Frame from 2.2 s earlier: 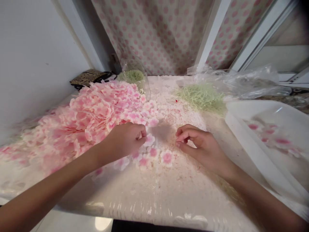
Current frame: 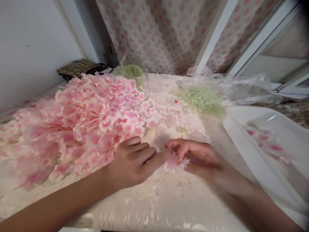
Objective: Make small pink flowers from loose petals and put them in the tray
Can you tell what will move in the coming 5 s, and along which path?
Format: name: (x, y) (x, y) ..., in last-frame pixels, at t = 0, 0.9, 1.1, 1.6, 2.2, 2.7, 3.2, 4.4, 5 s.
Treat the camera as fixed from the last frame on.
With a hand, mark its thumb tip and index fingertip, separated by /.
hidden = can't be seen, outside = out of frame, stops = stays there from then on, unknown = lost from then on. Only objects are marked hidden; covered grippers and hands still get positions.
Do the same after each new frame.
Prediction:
pink fabric blossom: (181, 162) (175, 158) (180, 157) (180, 167) (177, 175) (183, 146) (177, 167) (151, 150) (167, 153)
pink five-lobed petal: (171, 163) (172, 162) (173, 160) (162, 167) (149, 175) (151, 158) (145, 167) stops
left hand: (156, 153)/(170, 150) (165, 157)/(169, 148) (165, 156)/(169, 154) (171, 169)/(172, 172) (170, 174)/(166, 181) (163, 153)/(175, 153) (170, 165)/(176, 169) (151, 150)/(146, 150) (167, 153)/(152, 163)
right hand: (179, 164)/(180, 166) (175, 155)/(176, 161) (181, 156)/(180, 160) (183, 167)/(178, 172) (177, 171)/(175, 178) (184, 145)/(183, 148) (177, 165)/(173, 172) (193, 139)/(187, 144) (176, 156)/(175, 158)

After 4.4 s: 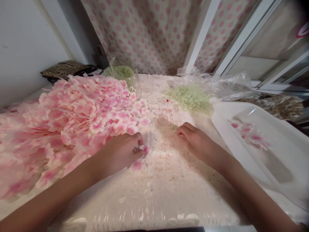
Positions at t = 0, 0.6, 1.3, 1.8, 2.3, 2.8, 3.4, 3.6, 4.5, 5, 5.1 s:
pink fabric blossom: (144, 150) (158, 150) (161, 153) (168, 143) (165, 145) (168, 146) (162, 147) (164, 150) (168, 158) (170, 163) (170, 164)
pink five-lobed petal: (144, 122) (144, 122) (144, 122) (144, 122) (143, 124) (158, 133) (161, 145) (162, 150) (165, 157) (166, 162) (166, 163)
left hand: (144, 149)/(140, 149) (159, 150)/(144, 161) (160, 156)/(147, 167) (139, 169)/(133, 165) (142, 128)/(139, 120) (158, 135)/(143, 142) (159, 148)/(146, 158) (160, 152)/(154, 161) (159, 150)/(156, 159) (160, 159)/(159, 165) (160, 161)/(158, 167)
right hand: (183, 135)/(179, 141) (167, 152)/(165, 154) (162, 154)/(165, 159) (166, 145)/(165, 145) (166, 145)/(165, 146) (170, 143)/(169, 145) (167, 148)/(166, 151) (165, 148)/(162, 145) (167, 154)/(166, 156) (168, 159)/(166, 164) (167, 160)/(165, 165)

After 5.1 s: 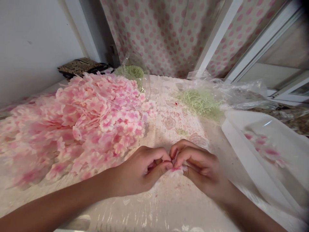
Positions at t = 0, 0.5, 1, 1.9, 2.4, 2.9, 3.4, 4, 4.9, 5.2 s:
pink fabric blossom: (178, 169) (175, 162) (202, 166) (284, 176) stops
pink fabric blossom: hidden hidden (142, 170) (143, 166) (146, 167) (141, 164) (141, 169) (158, 158) (170, 149) (174, 161)
left hand: (170, 166)/(167, 172) (171, 163)/(168, 167) (154, 133)/(160, 125) (143, 167)/(140, 165) (143, 166)/(146, 169) (136, 163)/(142, 168) (136, 170)/(136, 170) (160, 160)/(150, 167) (162, 153)/(167, 150) (162, 153)/(172, 145)
right hand: (177, 166)/(176, 172) (181, 165)/(177, 168) (241, 144)/(231, 127) (179, 144)/(169, 147) (174, 147)/(168, 145) (165, 155)/(165, 159) (165, 159)/(164, 165) (164, 162)/(165, 165) (171, 148)/(170, 148) (172, 163)/(174, 160)

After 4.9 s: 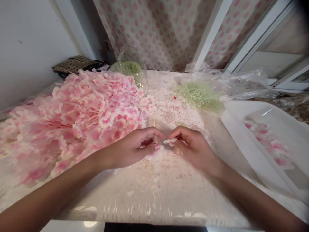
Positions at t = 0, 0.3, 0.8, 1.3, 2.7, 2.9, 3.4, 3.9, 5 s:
pink fabric blossom: (169, 141) (173, 151) (167, 144) (169, 145) (165, 159) (162, 164) (160, 166) (160, 168) (166, 164)
left hand: (162, 146)/(166, 143) (161, 145)/(171, 137) (164, 143)/(166, 128) (161, 148)/(173, 140) (197, 97)/(195, 99) (177, 100)/(179, 102) (176, 119)/(182, 117) (179, 113)/(183, 117) (155, 146)/(144, 156)
right hand: (171, 140)/(170, 141) (172, 154)/(174, 151) (168, 147)/(170, 149) (170, 146)/(169, 143) (167, 153)/(161, 159) (167, 159)/(160, 164) (165, 161)/(158, 166) (161, 163)/(158, 165) (166, 164)/(163, 167)

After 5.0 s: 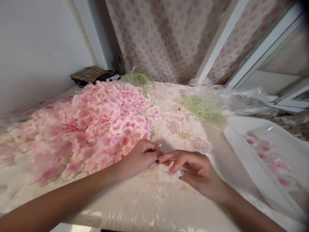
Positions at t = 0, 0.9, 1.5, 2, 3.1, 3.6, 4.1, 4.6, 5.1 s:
pink fabric blossom: (175, 173) outside hidden hidden hidden hidden hidden hidden outside
small green plastic stem piece: (159, 147) (163, 132) (157, 115) hidden hidden hidden hidden hidden outside
left hand: (162, 154)/(152, 163) (166, 120)/(165, 133) (147, 105)/(152, 110) unknown

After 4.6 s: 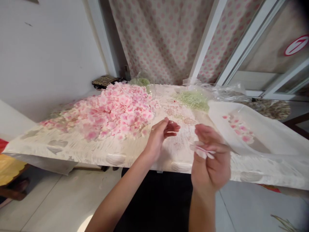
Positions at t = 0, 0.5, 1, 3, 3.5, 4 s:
pink fabric blossom: (203, 151) (185, 146) (189, 141) hidden hidden (194, 60)
small green plastic stem piece: hidden (160, 148) (166, 142) hidden hidden (183, 60)
left hand: (169, 120)/(177, 128) (169, 139)/(169, 149) (163, 147)/(169, 139) unknown
right hand: (191, 146)/(195, 147) (183, 146)/(185, 145) (188, 141)/(188, 140) unknown

